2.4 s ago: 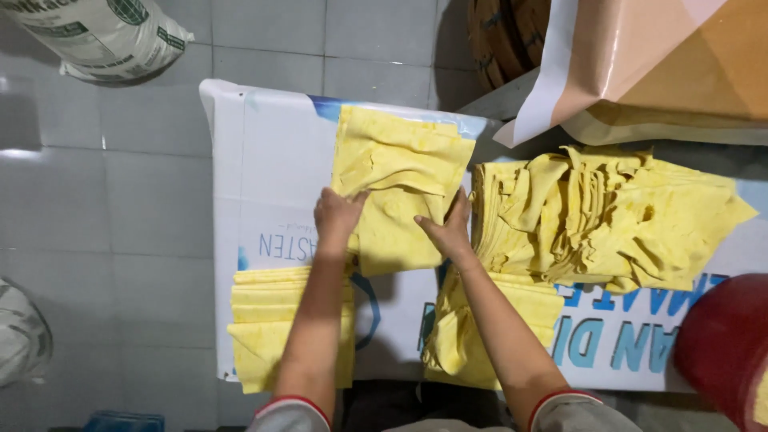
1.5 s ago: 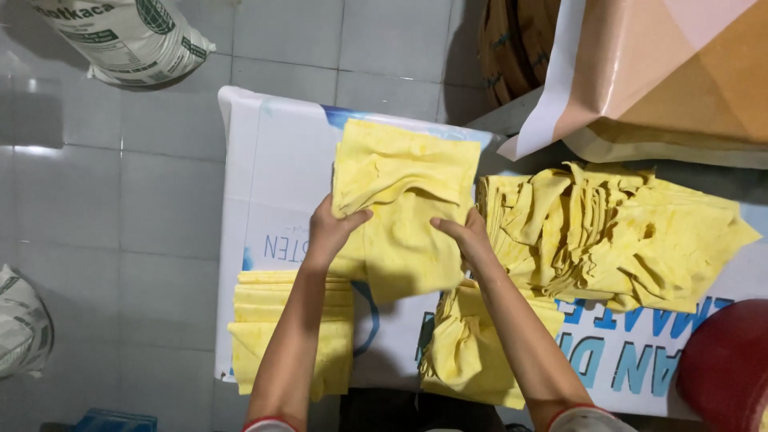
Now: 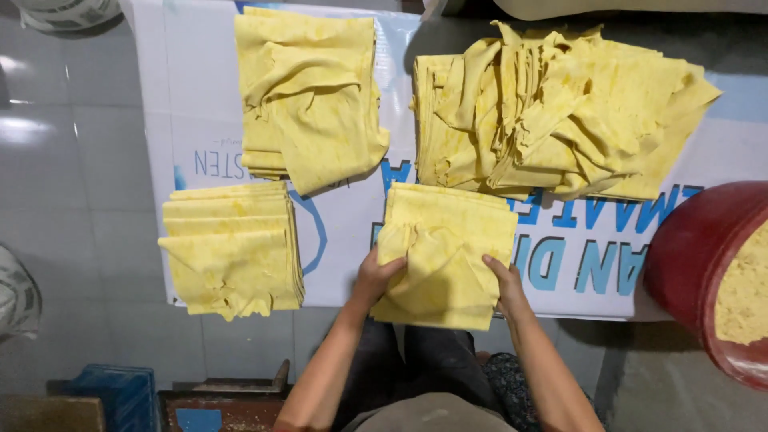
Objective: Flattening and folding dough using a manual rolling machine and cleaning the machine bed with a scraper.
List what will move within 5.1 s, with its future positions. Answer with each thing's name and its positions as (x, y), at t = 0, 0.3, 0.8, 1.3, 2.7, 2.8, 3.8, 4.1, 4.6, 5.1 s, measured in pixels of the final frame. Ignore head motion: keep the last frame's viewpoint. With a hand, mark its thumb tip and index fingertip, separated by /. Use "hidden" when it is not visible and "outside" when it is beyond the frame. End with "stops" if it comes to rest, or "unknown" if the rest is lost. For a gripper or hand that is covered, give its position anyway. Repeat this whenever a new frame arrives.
wrinkled folded dough stack with a long flap: (312, 98) (312, 98) (312, 98) (312, 98) (298, 91) (298, 95) (320, 298) (325, 276) (331, 271) (319, 289)
crumpled square stack of folded dough: (443, 257) (429, 275) (408, 249) stops
flat layered stack of folded dough: (232, 250) (232, 250) (232, 250) (238, 251) (264, 252) stops
left hand: (411, 261)/(393, 252) (391, 286)/(371, 271) (346, 254)/(325, 233) (194, 247)/(186, 245) (271, 98)/(260, 99) (271, 109)/(255, 98) (346, 331)/(314, 314) (354, 301)/(342, 296) (365, 287)/(361, 285) (287, 420)/(287, 411)
right hand: (481, 254)/(483, 256) (468, 279)/(471, 275) (436, 262)/(461, 235) (259, 249)/(290, 237) (339, 99)/(357, 105) (330, 105)/(351, 103) (346, 276)/(349, 251) (348, 253)/(333, 213) (327, 276)/(306, 248) (328, 289)/(306, 262)

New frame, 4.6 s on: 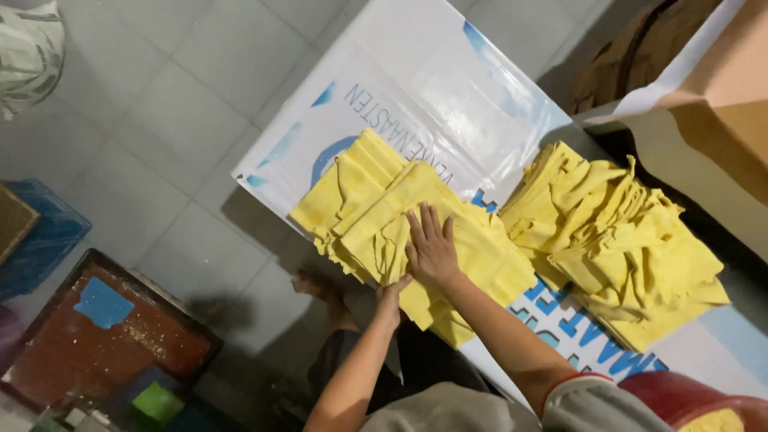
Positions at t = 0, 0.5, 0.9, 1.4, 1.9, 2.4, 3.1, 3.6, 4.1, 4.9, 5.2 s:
wrinkled folded dough stack with a long flap: (422, 244) (406, 250) (406, 250) hidden hidden hidden hidden hidden hidden hidden hidden
blue plastic scraper: (103, 304) (103, 304) (103, 304) (103, 304) (103, 304) (103, 304) (103, 304) (103, 304) (103, 304) (26, 374) (56, 386)
left hand: (416, 277)/(405, 276) (266, 345)/(260, 340) (153, 361)/(159, 349) (116, 369)/(126, 367) (110, 346)/(117, 348) (38, 380)/(55, 381) (55, 335)/(76, 333) (80, 313)/(93, 310) (120, 286)/(138, 303) (69, 351)/(105, 351) (64, 360)/(88, 364)
right hand: (407, 247)/(409, 215) (424, 254)/(424, 222) (296, 297)/(283, 266) (213, 207)/(210, 197) outside outside outside outside (89, 321)/(100, 320) (31, 378)/(48, 378) (55, 376)/(54, 373)

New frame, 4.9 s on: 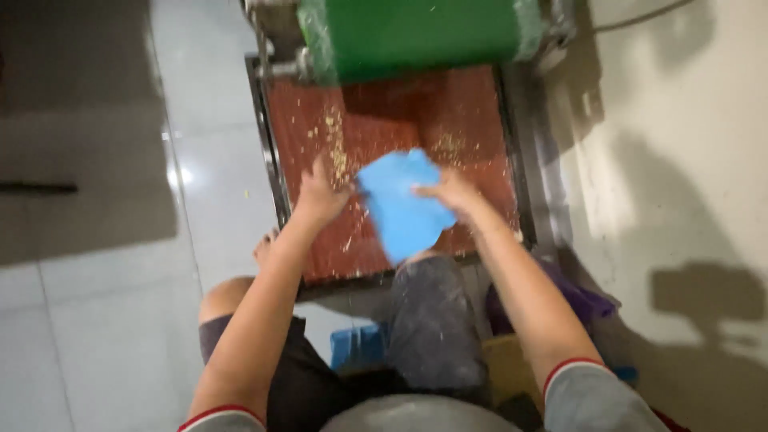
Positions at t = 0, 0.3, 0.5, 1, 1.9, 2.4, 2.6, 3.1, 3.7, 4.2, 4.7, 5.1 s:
blue plastic scraper: (404, 204) (429, 174) (421, 183) (495, 159) (413, 150) (367, 144) (366, 152) (363, 174) (381, 184) (325, 147) (377, 194) (408, 203)
pile of yellow dough crumbs: (338, 156) (338, 156) (338, 156) (338, 156) (338, 156) (327, 157) (323, 154) (331, 173) (340, 193) (346, 182) (355, 187) (361, 191)
left hand: (351, 195)/(322, 162) (334, 180)/(318, 150) (331, 183)/(316, 153) (323, 184)/(312, 157) (301, 194)/(289, 175) (287, 192)/(274, 170) (289, 194)/(275, 169) (286, 192)/(272, 170) (287, 194)/(273, 173) (285, 190)/(273, 168) (275, 192)/(261, 170) (275, 194)/(263, 173)
right hand: (408, 195)/(411, 185) (432, 192)/(439, 200) (427, 206)/(433, 199) (488, 178)/(493, 183) (459, 126)/(462, 112) (388, 163)/(373, 151) (353, 137)/(342, 128) (373, 174)/(360, 180) (391, 190)/(372, 186) (341, 157)/(320, 150) (393, 198)/(379, 201) (419, 228)/(404, 206)

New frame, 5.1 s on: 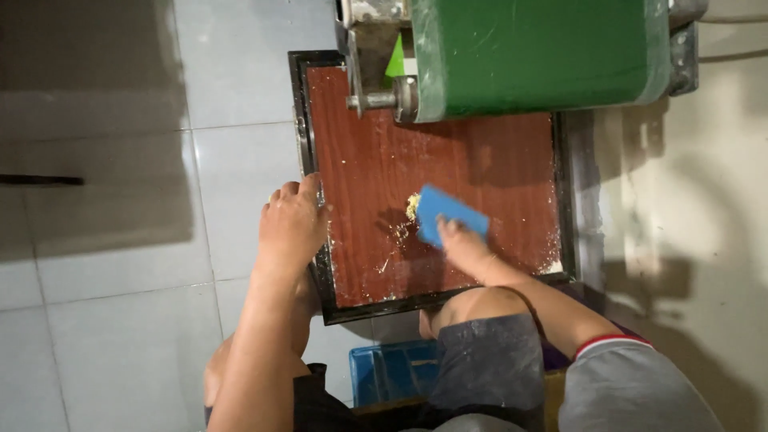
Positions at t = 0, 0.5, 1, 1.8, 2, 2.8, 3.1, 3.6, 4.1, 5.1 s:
blue plastic scraper: (449, 216) (523, 211) (509, 182) (475, 227) (533, 197) (524, 168) (443, 178) (472, 133) (454, 180) (451, 220)
pile of yellow dough crumbs: (413, 208) (424, 225) (424, 225) (424, 225) (424, 225) (424, 225) (424, 225) (424, 225) (424, 225) (399, 230)
left hand: (326, 210)/(312, 184) (321, 218)/(308, 186) (318, 220)/(302, 189) stops
right hand: (455, 242)/(442, 218) (517, 240)/(525, 238) (512, 212)/(518, 207) (497, 251)/(485, 236) (531, 219)/(536, 218) (511, 196)/(519, 195) (440, 204)/(435, 185) (478, 156)/(478, 155) (462, 205)/(456, 198) (459, 247)/(452, 230)

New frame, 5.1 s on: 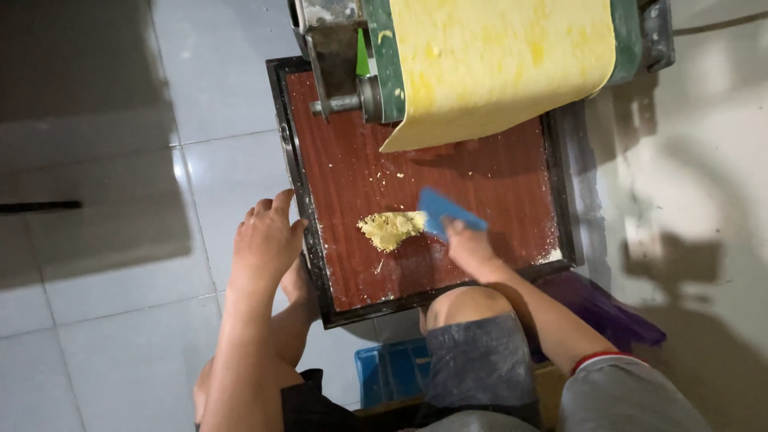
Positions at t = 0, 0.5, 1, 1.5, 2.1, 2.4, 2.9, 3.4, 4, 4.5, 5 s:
blue plastic scraper: (448, 215) (405, 214) (490, 219) (466, 225) (443, 248) (466, 250) (453, 164) (418, 264) (375, 265) stops
pile of yellow dough crumbs: (392, 228) (380, 236) (411, 248) (419, 235) (443, 232) (466, 236) hidden hidden hidden hidden hidden
long yellow dough sheet: (498, 72) (498, 72) (498, 72) (498, 72) (498, 72) (498, 72) (498, 72) (498, 72) (487, 88) stops
left hand: (305, 227)/(290, 197) (304, 228)/(289, 200) (365, 283)/(340, 225) (412, 271)/(399, 213) (449, 241)/(437, 214) (472, 244)/(466, 215) (410, 149)/(409, 141) (346, 199)/(349, 193) (392, 203)/(387, 205) (393, 194)/(381, 194) (394, 202)/(379, 204)
right hand: (457, 241)/(450, 224) (416, 227)/(394, 214) (490, 226)/(499, 221) (472, 232)/(480, 220) (437, 252)/(440, 244) (460, 258)/(463, 250) (460, 161)/(466, 158) (430, 261)/(430, 245) (476, 184)/(481, 183) (476, 180)/(486, 180) (475, 181)/(486, 179)

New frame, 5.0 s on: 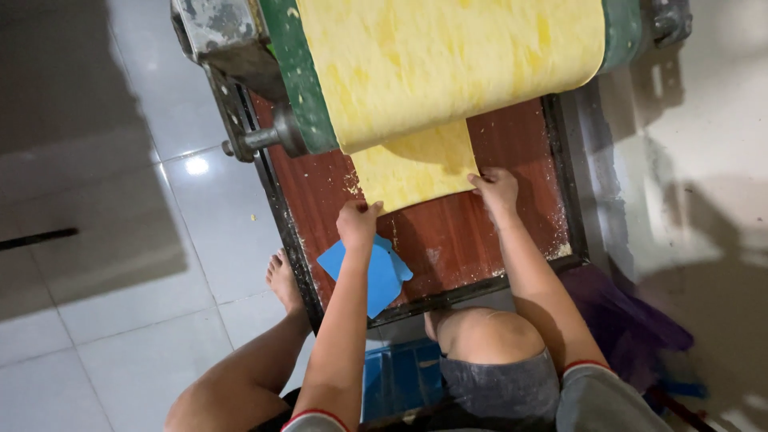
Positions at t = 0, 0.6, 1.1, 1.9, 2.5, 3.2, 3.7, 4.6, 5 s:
long yellow dough sheet: (440, 102) (441, 107) (446, 140) (438, 103) (435, 121) (440, 115) (439, 106) (445, 101) (460, 82)
left hand: (381, 206)/(366, 208) (379, 221)/(365, 212) (358, 200)/(335, 157) (376, 173)/(349, 179) (377, 168)/(349, 189) (375, 208)/(360, 210) (380, 226)/(369, 228) (371, 171)/(334, 135) (392, 158)/(372, 140)
right hand: (469, 175)/(483, 170) (472, 188)/(492, 174) (504, 132)/(537, 87) (493, 121)/(526, 103) (496, 131)/(519, 108) (475, 188)/(484, 181) (472, 207)/(484, 199) (504, 141)/(552, 90) (531, 110)/(560, 78)

